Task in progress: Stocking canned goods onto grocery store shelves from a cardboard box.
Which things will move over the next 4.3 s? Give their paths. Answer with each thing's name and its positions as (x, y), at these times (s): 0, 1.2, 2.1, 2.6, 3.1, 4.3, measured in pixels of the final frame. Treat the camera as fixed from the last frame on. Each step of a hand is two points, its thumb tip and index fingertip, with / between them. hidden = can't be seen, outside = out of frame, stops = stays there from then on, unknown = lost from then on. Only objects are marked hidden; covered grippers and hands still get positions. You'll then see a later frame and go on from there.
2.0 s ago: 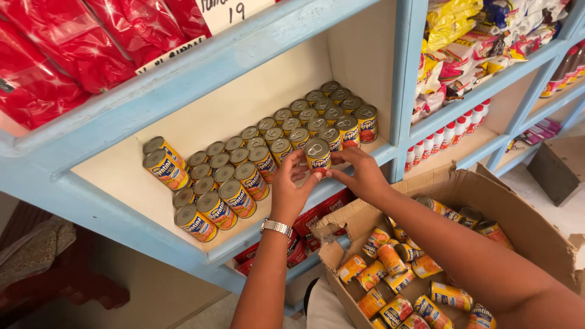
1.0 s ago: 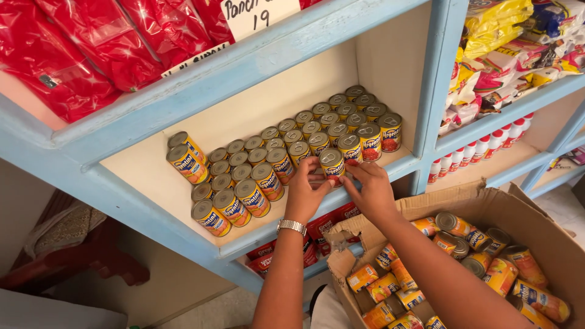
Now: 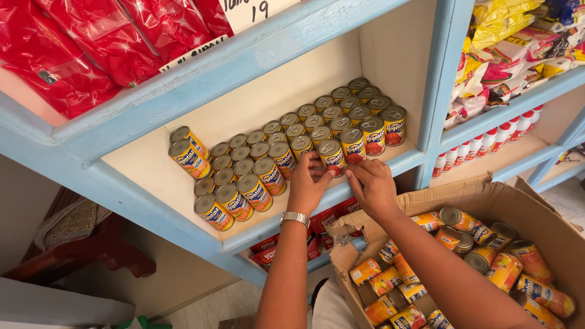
left hand: (335, 172)/(321, 157) (326, 165)/(314, 156) (385, 232)/(382, 223) (390, 256)/(391, 246) (392, 268)/(394, 254) (391, 257)/(385, 241)
right hand: (347, 173)/(346, 168) (345, 181)/(346, 157) (440, 237)/(435, 228) (433, 260)/(438, 245) (429, 258)/(436, 250) (415, 248)/(412, 253)

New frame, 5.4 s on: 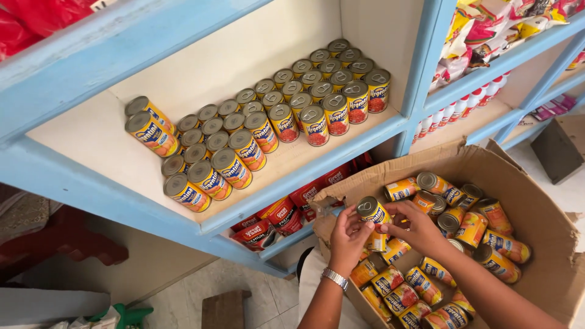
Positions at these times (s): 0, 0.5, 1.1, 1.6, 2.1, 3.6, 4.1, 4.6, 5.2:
yellow Argentina corned beef can with pull tab: (374, 213) (354, 199) (312, 166) (298, 147) (302, 148) (299, 146) (301, 143) stops
left hand: (372, 224)/(360, 206) (352, 211)/(338, 193) (310, 181)/(293, 161) (296, 161)/(283, 143) (299, 159)/(286, 144) stops
right hand: (382, 229)/(383, 208) (364, 216)/(362, 190) (324, 189)/(325, 160) (310, 167)/(310, 141) (311, 166)/(315, 144) (318, 170)/(317, 154) (316, 172)/(313, 157) (314, 172)/(311, 151) (313, 173)/(307, 147)

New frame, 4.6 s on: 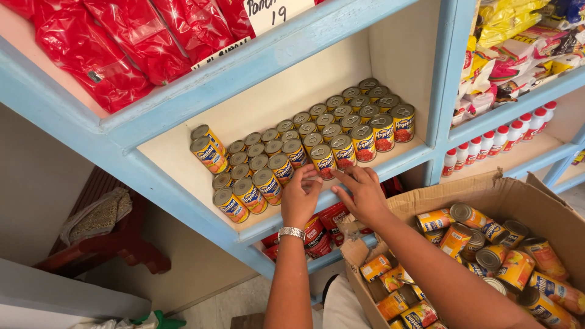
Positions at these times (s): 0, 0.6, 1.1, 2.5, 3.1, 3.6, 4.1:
yellow Argentina meat loaf can: (451, 313) (451, 313) (451, 313) (451, 313) (448, 301) (450, 307) (453, 312)
left hand: (321, 179)/(313, 167) (322, 179)/(314, 166) (316, 176)/(305, 163) (394, 288)/(391, 270) (395, 293)/(391, 281) (424, 306)/(424, 302) (427, 319)/(441, 302)
right hand: (335, 189)/(333, 170) (334, 190)/(329, 166) (338, 204)/(332, 177) (428, 298)/(409, 279) (447, 295)/(431, 288) (453, 307)/(432, 298) (461, 326)/(439, 296)

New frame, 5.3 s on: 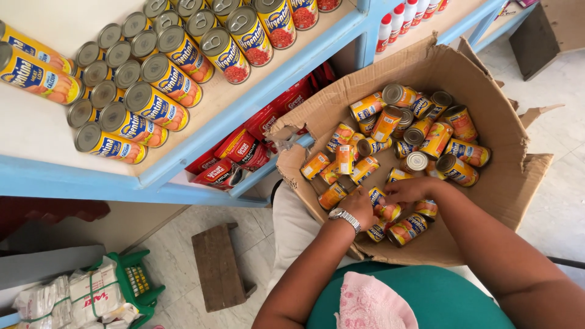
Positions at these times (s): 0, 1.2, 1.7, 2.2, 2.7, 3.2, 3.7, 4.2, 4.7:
yellow Argentina meat loaf can: (384, 205) (343, 182) (259, 172) (172, 184) (10, 151) (10, 105) outside (3, 68) outside
left hand: (377, 222)/(362, 193) (356, 197)/(335, 167) (281, 189)/(252, 163) (215, 196)/(171, 165) (93, 164)/(24, 128) (68, 126)/(13, 88) (71, 114)/(13, 83) (87, 101)/(45, 75) (94, 99)/(59, 77)
right hand: (381, 203)/(388, 204) (357, 181)/(352, 171) (293, 173)/(285, 140) (231, 173)/(219, 135) (124, 131)/(100, 84) (91, 100)/(72, 51) (74, 83)/(53, 34) (79, 72)/(57, 30) (89, 77)/(76, 58)

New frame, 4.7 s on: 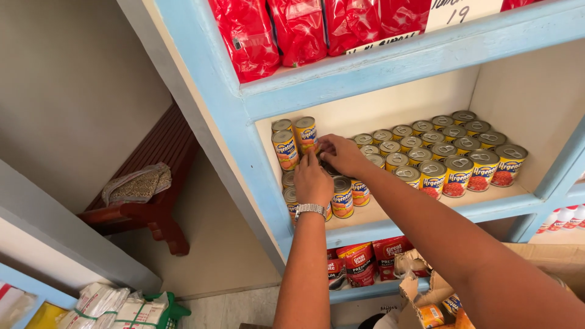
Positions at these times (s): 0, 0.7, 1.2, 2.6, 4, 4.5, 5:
left hand: (321, 168)/(311, 149) (320, 167)/(306, 147) (321, 164)/(306, 147) (366, 178)/(368, 168) outside outside outside
right hand: (322, 155)/(321, 143) (325, 159)/(314, 144) (325, 156)/(315, 144) (503, 328)/(495, 313) outside outside outside

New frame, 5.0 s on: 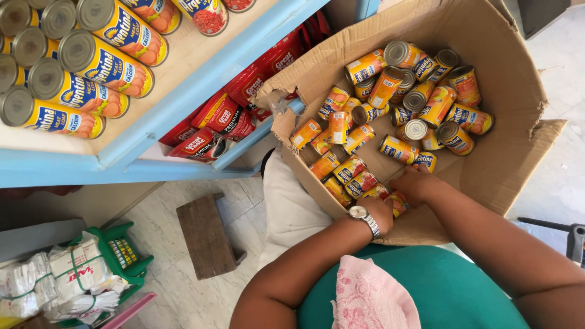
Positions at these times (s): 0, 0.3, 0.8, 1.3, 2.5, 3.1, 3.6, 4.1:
yellow Argentina meat loaf can: (396, 203) (398, 204) (395, 198) (392, 199) (382, 164) (374, 153) (348, 146) (304, 137)
left hand: (387, 212)/(386, 203) (387, 215)/(387, 204) (391, 219)/(380, 179) (396, 216)/(375, 177) (388, 177)/(364, 150) (380, 170)/(357, 144) (354, 164)/(330, 133) (307, 167)/(281, 128)
right hand: (414, 208)/(394, 191) (417, 218)/(398, 194) (403, 213)/(385, 190) (397, 214)/(376, 188) (396, 159)/(385, 150) (391, 160)/(379, 144) (366, 161)/(357, 135) (327, 150)/(313, 120)

